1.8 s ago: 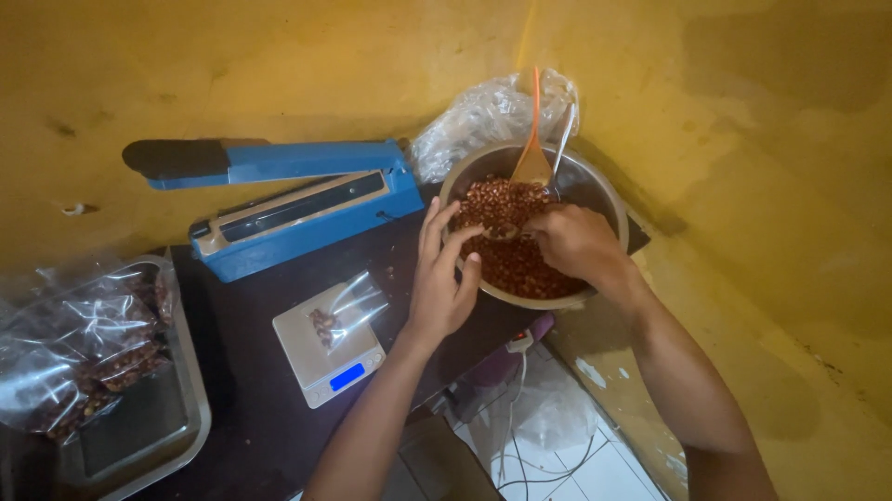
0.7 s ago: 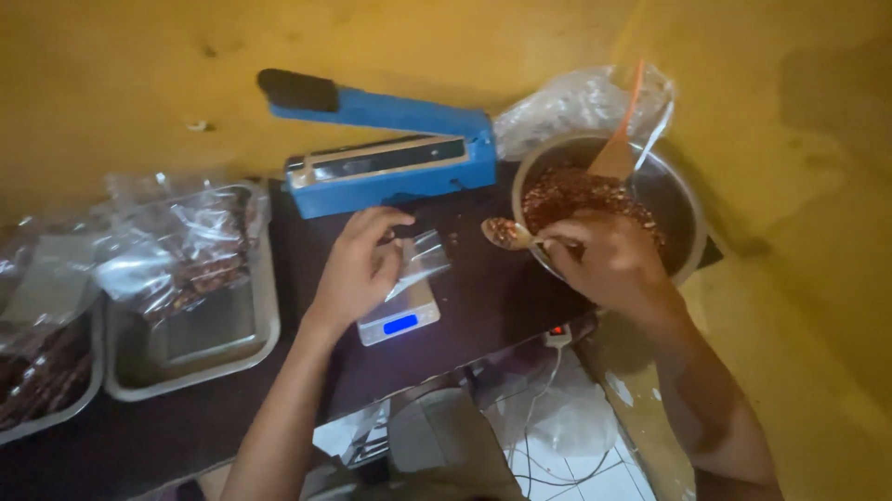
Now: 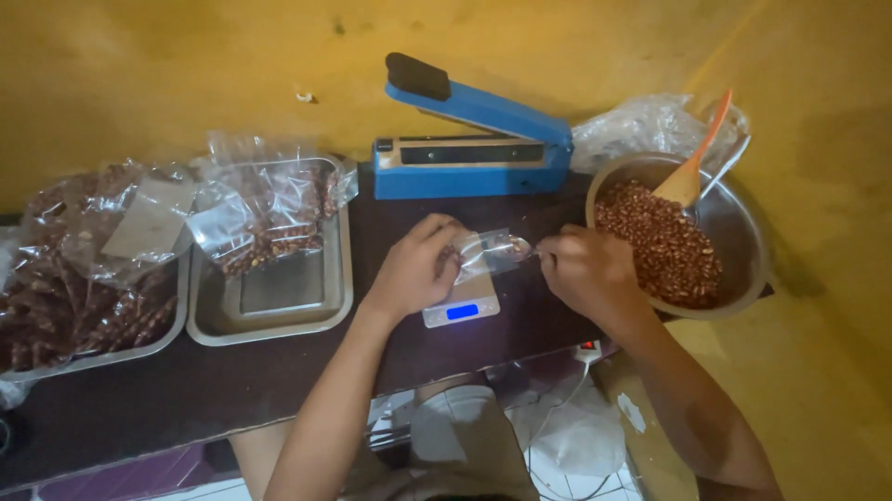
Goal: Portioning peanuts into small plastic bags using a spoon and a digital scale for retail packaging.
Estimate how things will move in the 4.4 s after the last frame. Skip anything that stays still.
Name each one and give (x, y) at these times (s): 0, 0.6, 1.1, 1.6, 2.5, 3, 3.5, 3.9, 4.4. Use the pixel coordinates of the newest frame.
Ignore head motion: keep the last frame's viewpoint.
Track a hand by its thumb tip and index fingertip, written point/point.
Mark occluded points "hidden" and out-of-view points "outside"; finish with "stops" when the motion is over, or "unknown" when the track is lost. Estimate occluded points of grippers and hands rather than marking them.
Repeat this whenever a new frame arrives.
small metal spoon: (535, 250) (500, 235) (557, 235) (638, 228) (651, 264) stops
left hand: (457, 259)/(468, 240) (472, 277)/(469, 211) (464, 275)/(466, 213) (504, 257)/(505, 217) (462, 226)/(482, 208) (422, 211)/(444, 211) (414, 205)/(437, 209) stops
right hand: (544, 249)/(555, 265) (514, 233)/(526, 253) (572, 255)/(571, 248) (651, 248)/(652, 235) (559, 266)/(550, 257) (515, 197)/(497, 208) (506, 204)/(497, 206) (497, 237)/(487, 217) (509, 233)/(494, 219)

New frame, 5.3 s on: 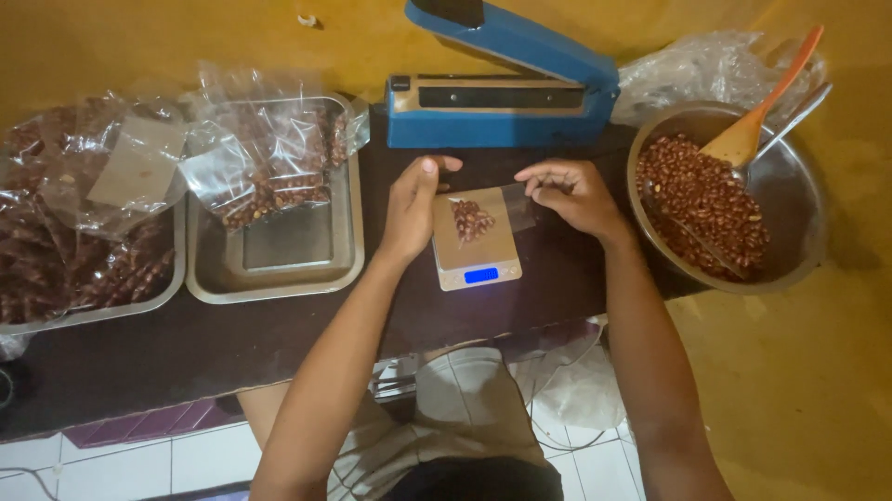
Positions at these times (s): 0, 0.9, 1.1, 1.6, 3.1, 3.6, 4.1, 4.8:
left hand: (426, 159)/(459, 165) (443, 170)/(472, 187) stops

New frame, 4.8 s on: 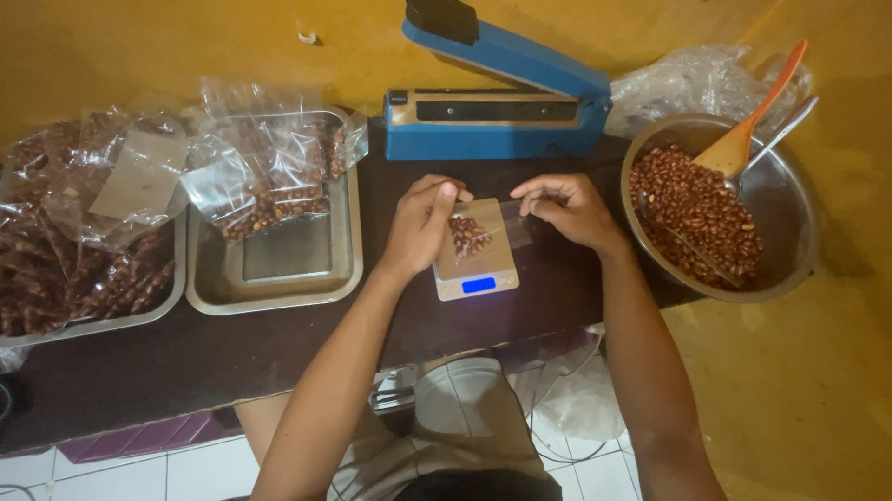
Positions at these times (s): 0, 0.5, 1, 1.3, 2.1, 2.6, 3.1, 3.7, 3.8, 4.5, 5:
small clear plastic bag of peanuts: (486, 230) (486, 230) (486, 230) (483, 226) (474, 197) (498, 204) (493, 203) (498, 207) (498, 207) (497, 191) (494, 193)
left hand: (445, 184)/(470, 200) (447, 183)/(470, 199) (446, 185)/(469, 199) (457, 190)/(474, 201) (455, 187)/(465, 182) (499, 226)/(495, 187) (499, 225)/(497, 188) (501, 228)/(497, 188) (500, 225)/(493, 185) (499, 231)/(480, 163) (499, 232)/(478, 163)
right hand: (533, 207)/(511, 192) (529, 208)/(510, 194) (523, 211)/(509, 194) (512, 199)/(503, 190) (501, 195)/(499, 189) (530, 207)/(520, 195) (518, 216)/(511, 204) (529, 224)/(525, 222) (528, 219)/(520, 219) (522, 219)/(512, 199) (532, 218)/(509, 196)

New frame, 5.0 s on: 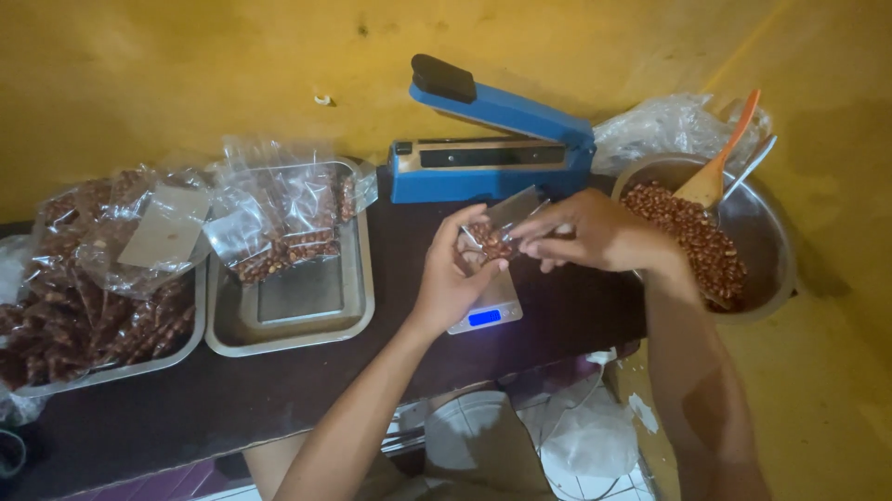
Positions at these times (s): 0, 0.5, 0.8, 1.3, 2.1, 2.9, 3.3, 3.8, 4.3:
small metal spoon: (707, 296) (707, 296) (707, 296) (707, 296) (707, 296) (697, 260) (723, 248) (738, 243) (747, 244)
small clear plastic bag of peanuts: (496, 230) (493, 232) (496, 235) (488, 259) (494, 270) stops
left hand: (502, 265)/(480, 203) (506, 267)/(480, 203) (498, 284)/(485, 218) (485, 297)/(488, 233) (454, 264)/(482, 228) (640, 246)/(653, 225) (649, 236)/(653, 215) (653, 247)/(648, 213) (675, 265)/(665, 230)
right hand: (533, 251)/(510, 232) (517, 243)/(503, 243) (519, 248)/(510, 248) (510, 272)/(503, 272) (553, 270)/(551, 244) (674, 274)/(667, 266) (693, 263)/(691, 265) (699, 255)/(698, 256) (714, 259)/(713, 259)

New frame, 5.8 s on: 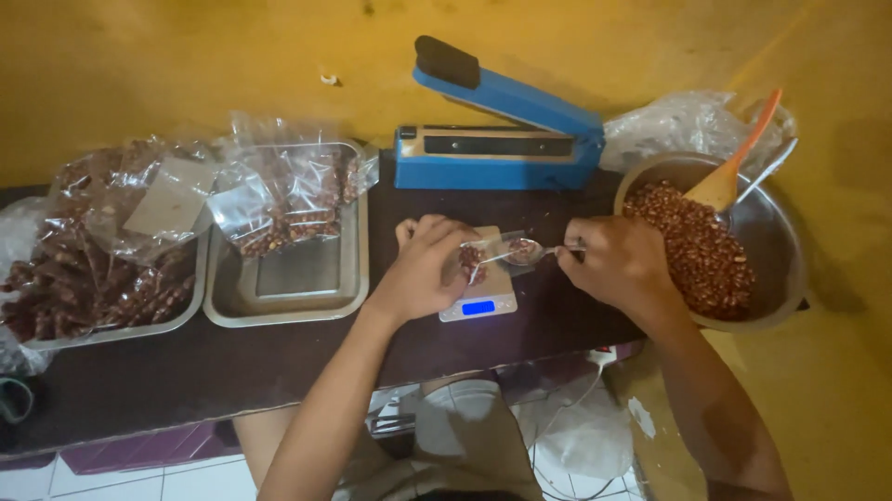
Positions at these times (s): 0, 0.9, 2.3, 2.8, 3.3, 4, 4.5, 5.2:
small metal spoon: (546, 250) (535, 248) (537, 243) (531, 241) (540, 238) (563, 238) (678, 264) (672, 269)
small clear plastic bag of peanuts: (489, 257) (484, 254) (483, 255) (480, 252) (483, 252) (496, 248) (516, 253) (516, 253)
left hand: (462, 279)/(479, 246) (472, 276)/(484, 249) (468, 273)/(477, 254) (467, 270)/(477, 249) (467, 273)/(474, 252) (482, 254)/(501, 230) (628, 256)/(647, 247) (498, 233)/(535, 216)
right hand: (562, 243)/(579, 252) (552, 244)/(567, 245) (551, 237)/(567, 238) (544, 229)/(571, 240) (555, 230)/(572, 237) (582, 243)/(591, 240) (691, 264)/(686, 266) (543, 286)/(556, 241)

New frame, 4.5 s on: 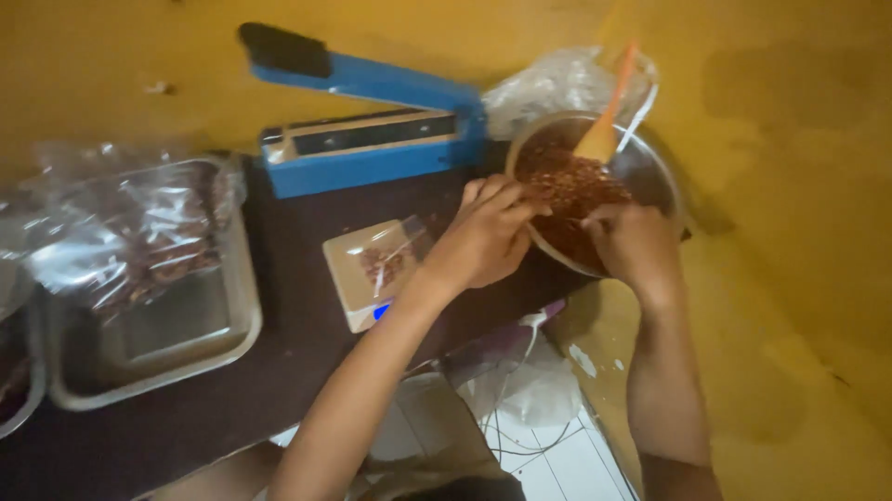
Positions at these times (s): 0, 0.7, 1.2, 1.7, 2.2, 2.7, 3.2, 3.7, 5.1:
small clear plastic bag of peanuts: (393, 257) (393, 257) (359, 260) (348, 260) (352, 237) (351, 229) (350, 229) (355, 228) (369, 246)
left hand: (525, 229)/(540, 216) (395, 230)/(428, 206) (340, 240)/(357, 204) (350, 249)/(355, 241) (358, 249)/(353, 221) (365, 236)/(359, 217) (364, 238)/(359, 234) (360, 235)/(356, 233) (383, 276)/(363, 211)
right hand: (589, 221)/(586, 222) (451, 275)/(456, 226) (393, 238)/(382, 234) (386, 237)/(382, 237) (384, 236)/(379, 230) (365, 236)/(363, 236) (368, 230)/(369, 234) (379, 229)/(380, 232) (393, 232)/(398, 241)

